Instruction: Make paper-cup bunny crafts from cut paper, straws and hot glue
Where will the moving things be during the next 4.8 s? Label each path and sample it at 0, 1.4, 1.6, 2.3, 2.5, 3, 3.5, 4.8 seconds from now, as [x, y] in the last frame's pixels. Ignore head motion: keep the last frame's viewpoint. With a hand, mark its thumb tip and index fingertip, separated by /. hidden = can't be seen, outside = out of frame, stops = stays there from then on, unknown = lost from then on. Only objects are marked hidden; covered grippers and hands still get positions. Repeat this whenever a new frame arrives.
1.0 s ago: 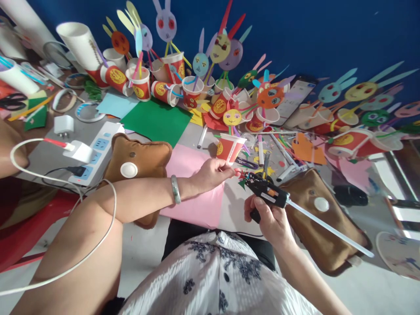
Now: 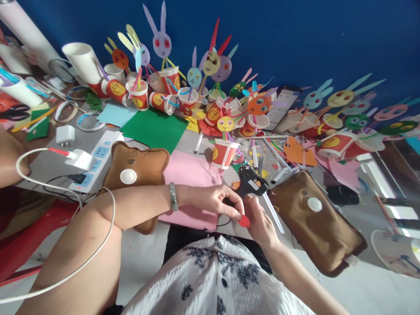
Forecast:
black hot glue gun: [251, 183] [248, 184] [249, 185] [249, 186] [249, 186] [247, 187] stops
small red paper cutout: [244, 221] [237, 222] stops
left hand: [243, 221]/[241, 221] [235, 220]/[234, 222] stops
right hand: [250, 200]/[232, 199] [257, 166]/[262, 170] [251, 164]/[256, 166] [252, 164]/[254, 170] [265, 173]/[267, 179] [251, 179]/[252, 182] [245, 174]/[241, 169] [249, 178]/[252, 182]

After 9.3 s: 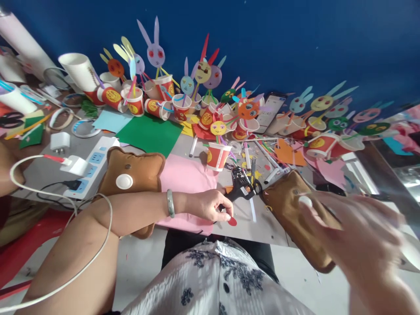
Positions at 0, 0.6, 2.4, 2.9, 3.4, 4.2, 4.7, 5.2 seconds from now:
black hot glue gun: [241, 184] [236, 181] [240, 182] [239, 181] [236, 174] [235, 170] [236, 170] [243, 171]
small red paper cutout: [232, 221] [232, 221] [232, 220] [233, 218] [236, 210] [236, 210] [238, 210] [239, 203]
left hand: [227, 218]/[229, 221] [226, 216]/[230, 220] [229, 218]/[229, 219] [229, 216]/[230, 218] [234, 209]/[233, 211] [232, 208]/[234, 211] [234, 207]/[236, 210] [240, 202]/[237, 202]

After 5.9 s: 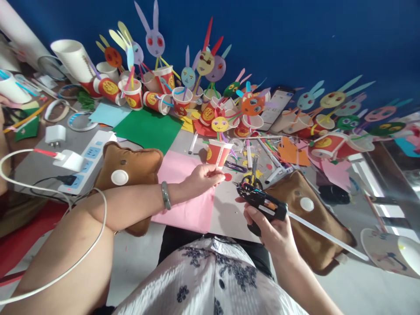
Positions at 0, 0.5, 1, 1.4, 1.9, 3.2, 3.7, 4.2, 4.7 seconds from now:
black hot glue gun: [262, 201] [259, 197] [243, 193] [237, 197] [236, 196] hidden [260, 205] [257, 204] [256, 204]
small red paper cutout: [228, 177] [226, 177] [240, 245] [240, 253] [242, 241] [245, 219] [228, 181] stops
left hand: [227, 177]/[222, 181] [226, 176]/[217, 182] [241, 249]/[233, 251] [240, 250]/[230, 257] [243, 240]/[236, 242] [243, 216]/[241, 217] [225, 181]/[222, 185] [229, 182]/[222, 187] [230, 181]/[222, 187]
right hand: [248, 203]/[241, 202] [245, 196]/[241, 204] [231, 195]/[235, 196] [229, 199]/[232, 200] [229, 208]/[230, 205] unknown

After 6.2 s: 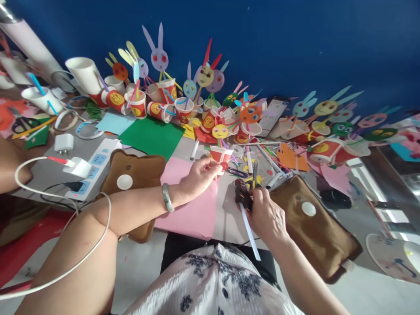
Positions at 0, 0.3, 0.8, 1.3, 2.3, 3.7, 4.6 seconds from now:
black hot glue gun: [243, 196] [234, 192] stops
small red paper cutout: [224, 166] [223, 166] [230, 171] [232, 177] [240, 169] [229, 167] [220, 149]
left hand: [223, 166]/[218, 172] [225, 163]/[219, 169] [231, 170]/[220, 178] [239, 173]/[222, 183] unknown
right hand: [243, 200]/[248, 197] [234, 199]/[241, 194] [243, 178]/[243, 178] [239, 179]/[234, 179] [245, 161]/[246, 164] [233, 173]/[233, 175] [222, 150]/[227, 153]

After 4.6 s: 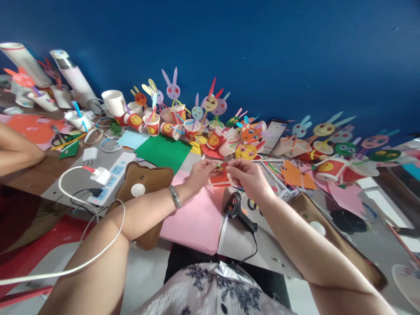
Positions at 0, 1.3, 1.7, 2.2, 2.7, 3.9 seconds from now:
right hand: [225, 166]/[230, 168] [223, 166]/[223, 169] [223, 168]/[222, 169] [222, 167]/[223, 170] [222, 168]/[222, 169] [235, 172]/[240, 171]

